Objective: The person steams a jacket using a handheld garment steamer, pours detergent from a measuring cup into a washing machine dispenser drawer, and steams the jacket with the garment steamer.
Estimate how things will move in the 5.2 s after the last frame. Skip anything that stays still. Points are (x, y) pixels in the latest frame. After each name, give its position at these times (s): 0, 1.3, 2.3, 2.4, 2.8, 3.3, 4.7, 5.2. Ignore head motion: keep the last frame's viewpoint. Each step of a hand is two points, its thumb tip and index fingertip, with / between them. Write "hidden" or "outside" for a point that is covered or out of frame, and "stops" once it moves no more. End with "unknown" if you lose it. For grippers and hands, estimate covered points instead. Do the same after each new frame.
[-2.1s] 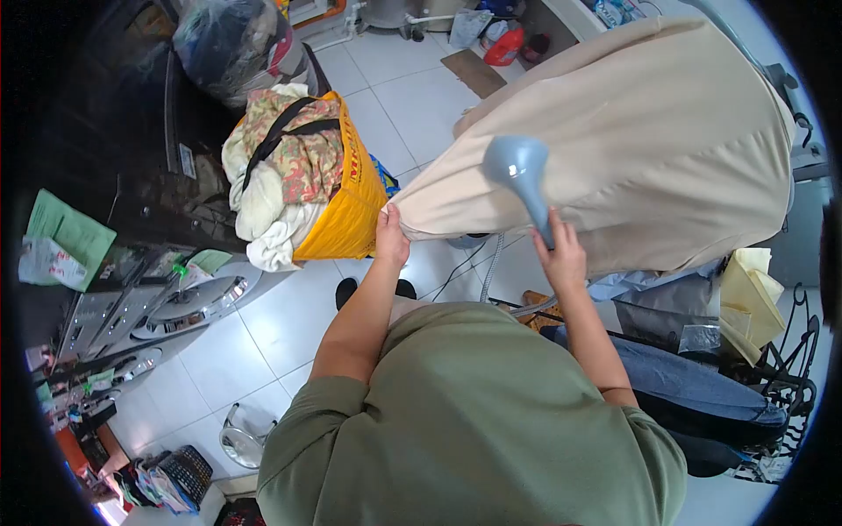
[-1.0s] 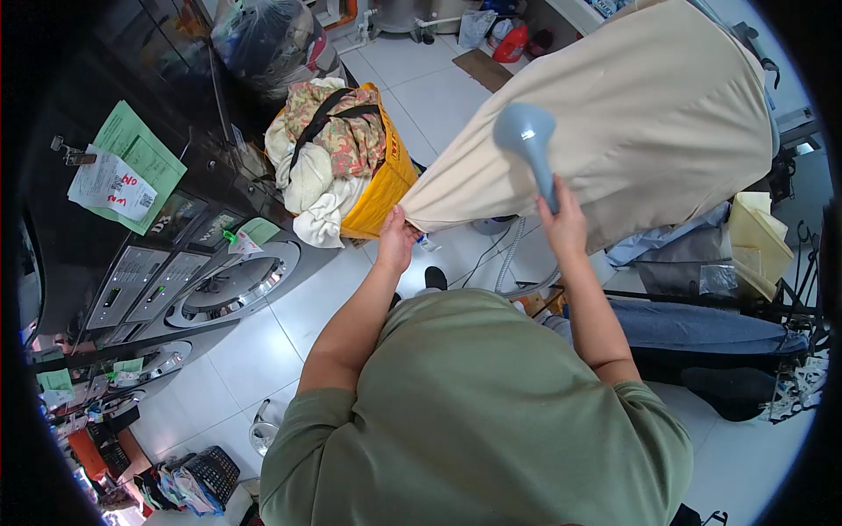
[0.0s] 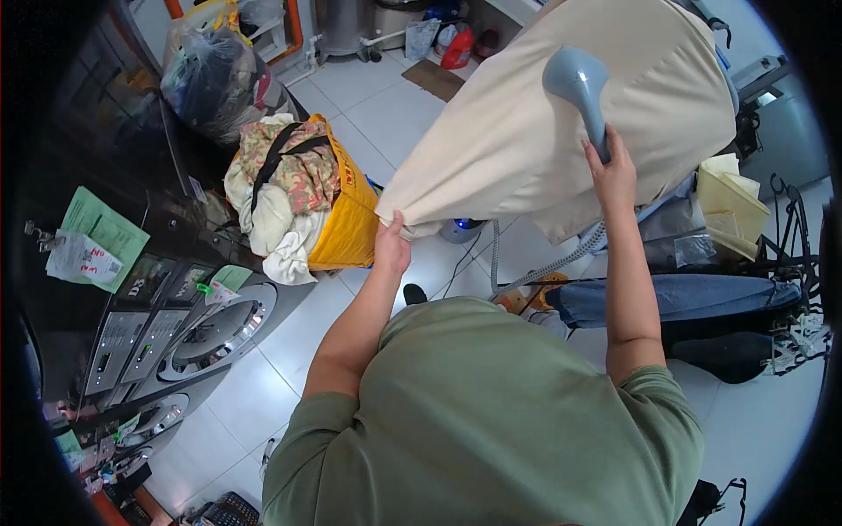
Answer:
blue-grey garment steamer head: (580, 85) (491, 163) (491, 172) (468, 184) (427, 198) (481, 177) (660, 113) (651, 113)
beige jacket: (585, 121) (586, 113) (583, 117) (580, 118) (575, 121) (597, 124) (598, 100) (594, 98)
left hand: (399, 211)/(395, 197) (382, 210)/(377, 200) (378, 213)/(372, 204) (377, 214)/(370, 204) (371, 217)/(367, 208) (361, 210)/(357, 200) (486, 185)/(489, 192) (490, 177)/(494, 177)
right hand: (588, 142)/(607, 124) (514, 214)/(525, 189) (510, 222)/(523, 198) (492, 234)/(504, 209) (461, 242)/(468, 216) (507, 227)/(518, 202) (656, 169)/(675, 159) (648, 170)/(667, 158)

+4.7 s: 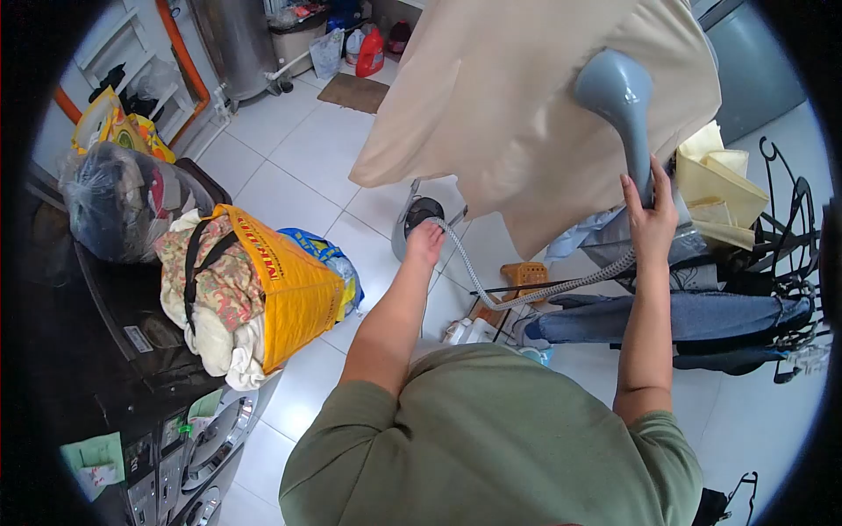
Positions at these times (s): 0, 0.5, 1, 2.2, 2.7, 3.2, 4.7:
blue-grey garment steamer head: (621, 100) (608, 100) (462, 226) (546, 154) (477, 220) (674, 66) (560, 210)
beige jacket: (533, 99) (527, 102) (529, 139) (555, 255) (584, 225) (575, 190) (568, 230)
left hand: (425, 218)/(431, 221) (425, 212)/(431, 206) (374, 266)/(384, 261) (355, 296)/(366, 292) (352, 293)/(364, 289) (342, 298)/(349, 288) (383, 291)/(384, 277)
right hand: (627, 179)/(649, 158) (615, 180)/(638, 157) (500, 282)/(508, 251) (562, 232)/(586, 201) (511, 281)/(529, 246) (672, 149)/(695, 130) (572, 280)/(594, 252)

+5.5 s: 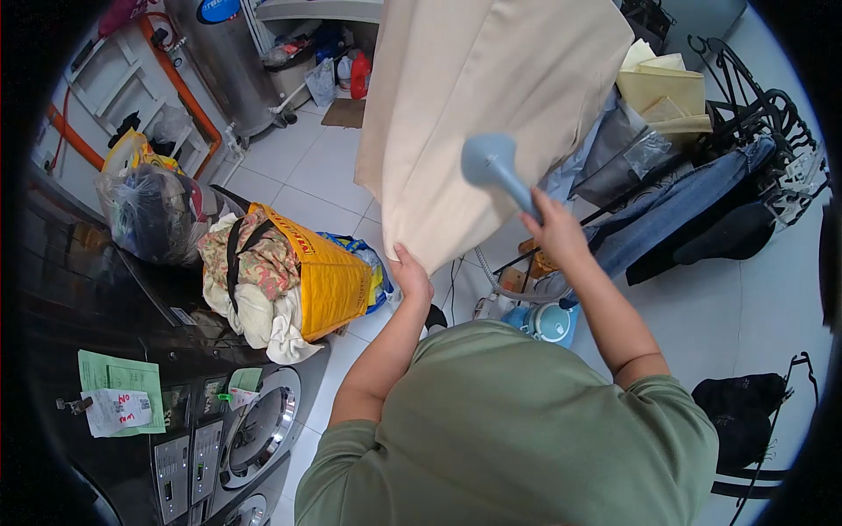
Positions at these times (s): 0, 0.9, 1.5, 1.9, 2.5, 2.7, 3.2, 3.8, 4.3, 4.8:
blue-grey garment steamer head: (495, 166) (524, 84) (481, 106) (437, 207) (565, 92) (533, 130) (502, 187) (550, 135) (474, 224) (481, 208)
left hand: (395, 244)/(396, 237) (388, 250)/(391, 242) (392, 244)/(393, 239) (390, 246)/(393, 239) (412, 231)/(413, 222) (406, 233)/(411, 227) (407, 246)/(418, 242) (397, 226)/(403, 217) (399, 241)/(408, 235) (399, 244)/(409, 236)
right hand: (524, 216)/(534, 191) (550, 139)/(565, 116) (511, 158)/(523, 131) (478, 249)/(480, 220) (582, 148)/(601, 129) (556, 181)/(571, 158) (532, 240)/(542, 212) (567, 190)/(585, 169) (504, 270)/(514, 246) (512, 257)/(523, 231)

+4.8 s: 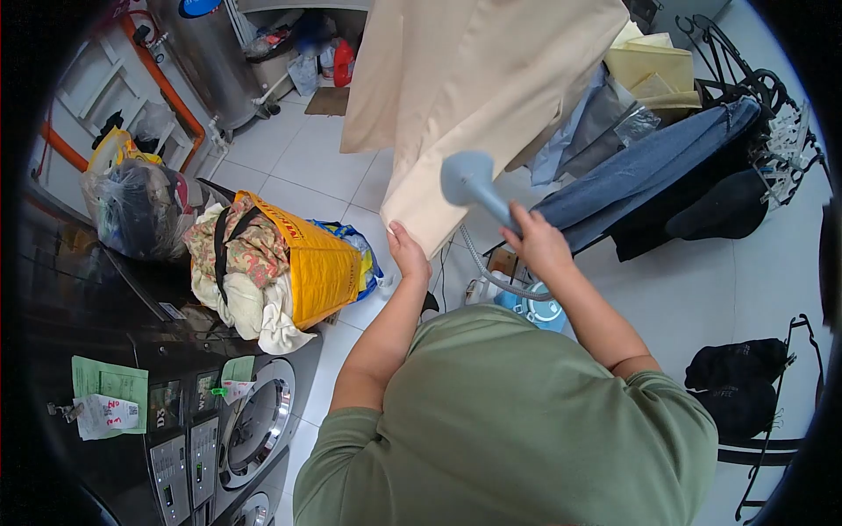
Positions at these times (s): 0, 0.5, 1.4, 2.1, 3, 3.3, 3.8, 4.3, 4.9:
blue-grey garment steamer head: (472, 183) (533, 114) (525, 126) (553, 63) (576, 56) (546, 65) (535, 50) outside (472, 110)
left hand: (390, 223)/(399, 216) (390, 222)/(399, 217) (389, 222)/(398, 217) (376, 233)/(383, 226) (383, 221)/(398, 211) (378, 224)/(391, 217) (376, 226)/(386, 219) (378, 228)/(389, 220) (402, 223)/(413, 216)
right hand: (506, 231)/(515, 204) (549, 167)/(565, 147) (543, 177)/(557, 155) (574, 118)/(591, 100) (590, 109)/(608, 93) (570, 121)/(584, 101) (563, 102)/(579, 82) (568, 37)/(586, 21) (500, 156)/(513, 130)

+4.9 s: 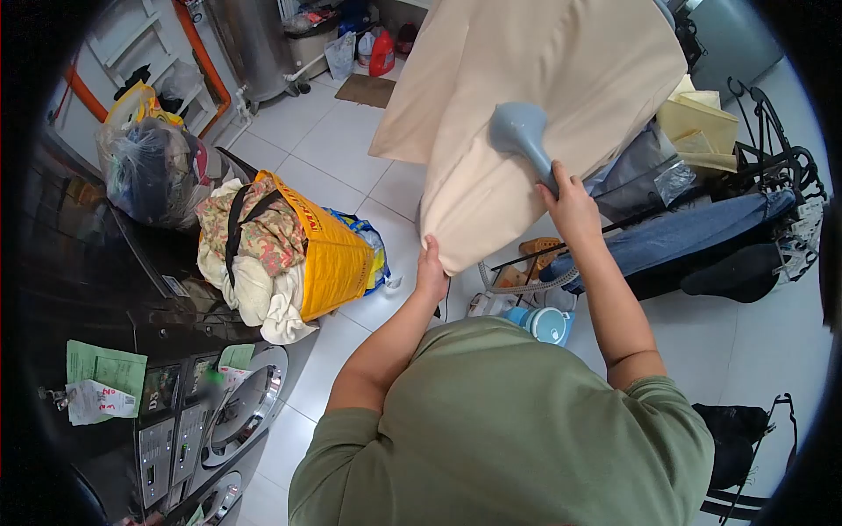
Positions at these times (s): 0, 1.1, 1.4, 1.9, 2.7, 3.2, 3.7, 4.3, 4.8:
blue-grey garment steamer head: (522, 135) (461, 185) (369, 243) (345, 260) (411, 209) (422, 199) (435, 192) (462, 185) (382, 202)
beige jacket: (533, 99) (476, 122) (434, 143) (413, 168) (399, 146) (393, 133) (376, 126) (382, 113) (390, 110)
left hand: (428, 234)/(439, 227) (345, 226)/(340, 227) (315, 271)/(310, 268) (293, 293)/(289, 290) (234, 312)/(238, 304) (218, 308)/(223, 299) (206, 306)/(209, 295) (195, 305)/(195, 289) (205, 288)/(207, 282)
right hand: (542, 187)/(558, 163) (463, 232)/(473, 223) (388, 293)/(397, 272) (367, 310)/(377, 285) (404, 263)/(411, 250) (410, 249)/(419, 238) (418, 239)/(425, 232) (443, 227)/(450, 221) (392, 255)/(404, 235)

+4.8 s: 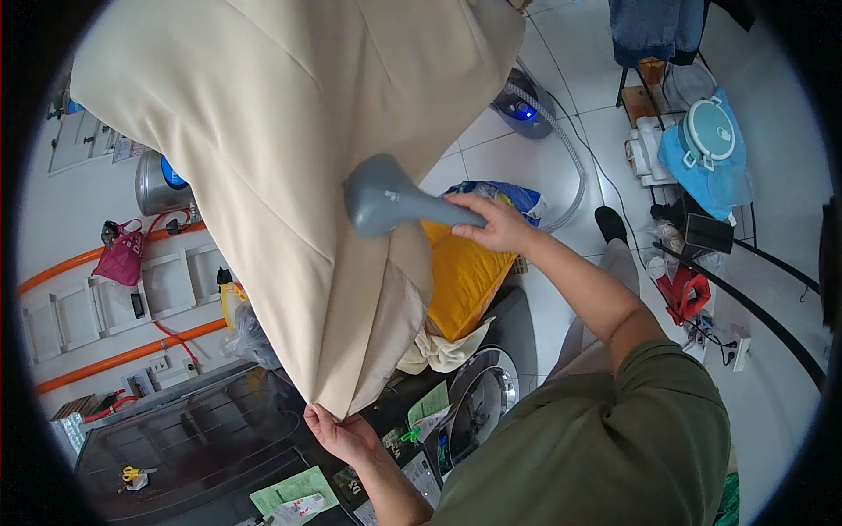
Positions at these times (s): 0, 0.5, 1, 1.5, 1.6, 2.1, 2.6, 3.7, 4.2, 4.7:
blue-grey garment steamer head: (391, 200) (401, 88) (370, 294) (373, 295) (369, 327) (383, 273) (420, 147) (428, 43) outside outside
beige jacket: (303, 138) (305, 150) (327, 188) (341, 197) (342, 198) (341, 181) (318, 138) (309, 128) (298, 104) (296, 77)
left hand: (312, 408)/(314, 400) (314, 407)/(316, 401) (329, 394)/(330, 390) (337, 391)/(338, 388) (337, 392)/(339, 387) (333, 400)/(339, 393) (329, 407)/(333, 401) (317, 397)/(320, 389) (318, 390)/(325, 384) (328, 372)/(333, 370)
right hand: (454, 232)/(448, 199) (454, 141)/(459, 115) (435, 313)/(422, 282) (437, 317)/(425, 286) (439, 340)/(423, 309) (452, 301)/(444, 269) (469, 197)/(473, 170) (466, 95)/(475, 75) (443, 25)/(453, 9) outside

